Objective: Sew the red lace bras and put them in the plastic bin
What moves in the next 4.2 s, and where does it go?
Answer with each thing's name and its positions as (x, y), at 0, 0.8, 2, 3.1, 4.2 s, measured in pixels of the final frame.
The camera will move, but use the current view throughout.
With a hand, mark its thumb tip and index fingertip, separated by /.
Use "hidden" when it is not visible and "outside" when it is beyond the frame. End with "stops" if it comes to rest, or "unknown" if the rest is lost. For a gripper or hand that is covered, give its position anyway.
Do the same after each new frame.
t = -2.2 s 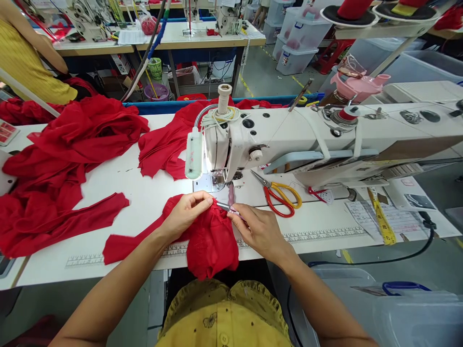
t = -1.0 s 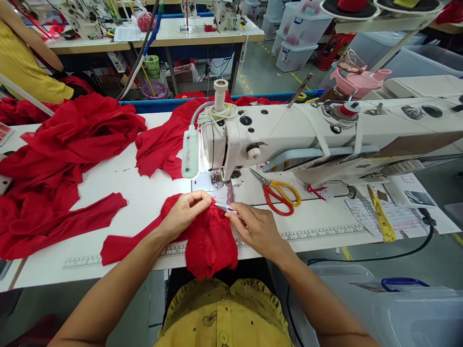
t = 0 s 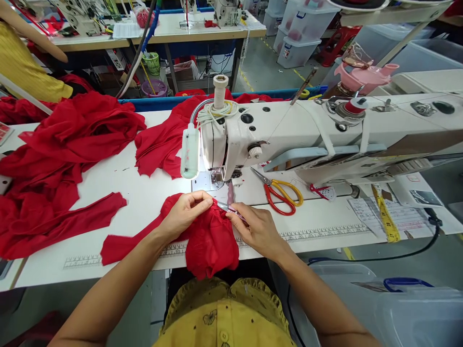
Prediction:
right hand: (230, 214)/(228, 211) (229, 215)/(230, 212) (231, 216)/(235, 222) stops

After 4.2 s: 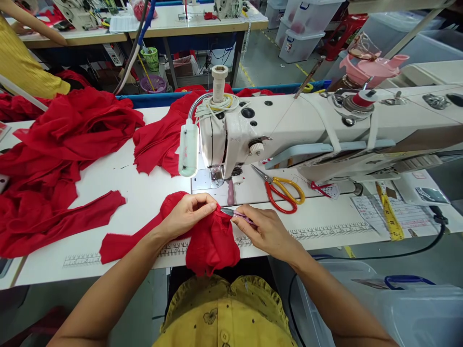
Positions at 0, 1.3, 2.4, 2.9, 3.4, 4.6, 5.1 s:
red lace bra piece: (208, 235) (208, 234) (208, 235) (206, 237) (200, 243) (205, 238) (201, 238)
small pink thread snips: (234, 213) (234, 214) (245, 204) (242, 209) (215, 263) (262, 171) (262, 171)
awl with mauve handle: (231, 193) (231, 193) (231, 193) (231, 193) (231, 193) (231, 186) (237, 210)
left hand: (219, 203)/(215, 214) (219, 204)/(215, 214) (220, 203)/(218, 210) (218, 206)/(215, 212) (210, 213)/(209, 214) (196, 207)/(200, 207) (210, 209)/(209, 208)
right hand: (234, 218)/(237, 221) (236, 219)/(238, 222) (242, 213)/(240, 214) (227, 213)/(231, 216) (206, 260)/(211, 262) (230, 186)/(239, 180) (233, 210)/(228, 205)

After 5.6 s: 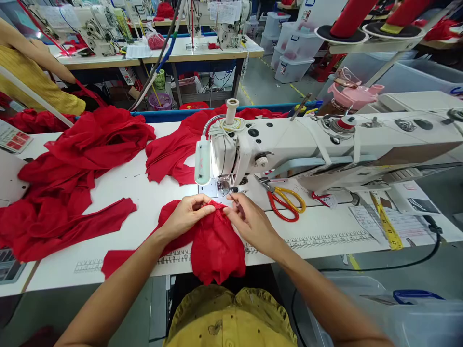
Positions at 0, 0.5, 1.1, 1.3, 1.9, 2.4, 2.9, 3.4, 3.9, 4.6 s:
awl with mauve handle: (239, 207) (224, 210) (225, 209) (228, 208) (222, 210) (218, 209) (222, 208) (241, 201) (256, 195) (259, 194)
right hand: (227, 208)/(226, 204) (230, 217)/(220, 205) (232, 214)/(224, 204) (225, 209)/(219, 206) (222, 208)/(220, 213) (220, 209)/(217, 211) (220, 207)/(218, 208) (250, 195)/(249, 189) (263, 193)/(258, 189) (280, 180)/(276, 185)

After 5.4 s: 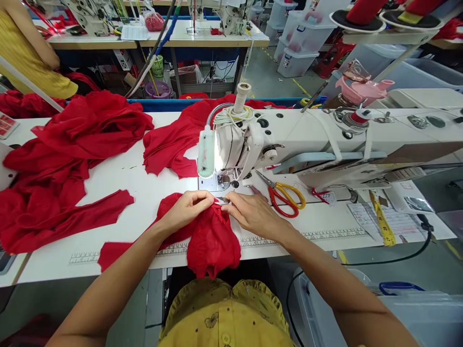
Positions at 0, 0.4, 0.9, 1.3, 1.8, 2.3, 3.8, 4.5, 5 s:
red lace bra piece: (208, 236) (209, 235) (209, 236) (209, 239) (184, 247) (184, 258) (218, 211) stops
small pink thread snips: (222, 201) (223, 201) (246, 191) stops
left hand: (217, 198)/(213, 210) (217, 199)/(213, 210) (217, 199)/(214, 210) (217, 203)/(218, 203) (180, 197)/(181, 200) (180, 219)/(179, 220) (221, 229)/(218, 209) (219, 228)/(219, 206) (217, 226)/(218, 206)
right hand: (224, 206)/(229, 205) (224, 206)/(229, 206) (246, 190)/(251, 188) (225, 208)/(224, 213) (221, 225)/(218, 223) (226, 246)/(228, 251) (225, 210)/(220, 203) (230, 213)/(223, 203) (226, 217)/(219, 204)

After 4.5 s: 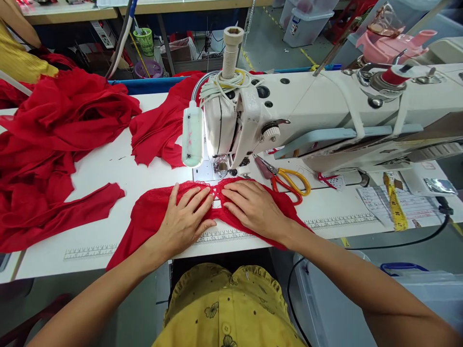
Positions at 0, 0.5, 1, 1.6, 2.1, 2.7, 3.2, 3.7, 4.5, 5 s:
awl with mauve handle: (263, 169) (263, 169) (263, 169) (260, 166) (247, 178) (230, 194) (228, 193) (231, 192) (223, 200) (225, 200)
left hand: (215, 220)/(215, 196) (213, 217)/(213, 196) (214, 217)/(213, 194) (215, 218)/(214, 194) (213, 218)/(213, 194) (214, 218)/(213, 194) (215, 219)/(213, 193) (217, 219)/(216, 194) (207, 188)/(207, 178) (213, 187)/(213, 183)
right hand: (226, 204)/(219, 193) (222, 207)/(215, 194) (222, 207)/(215, 195) (259, 166)/(259, 161) (263, 193)/(258, 183) (237, 203)/(226, 189) (234, 201)/(223, 186) (242, 198)/(230, 187) (222, 201)/(217, 189) (222, 201)/(220, 191)

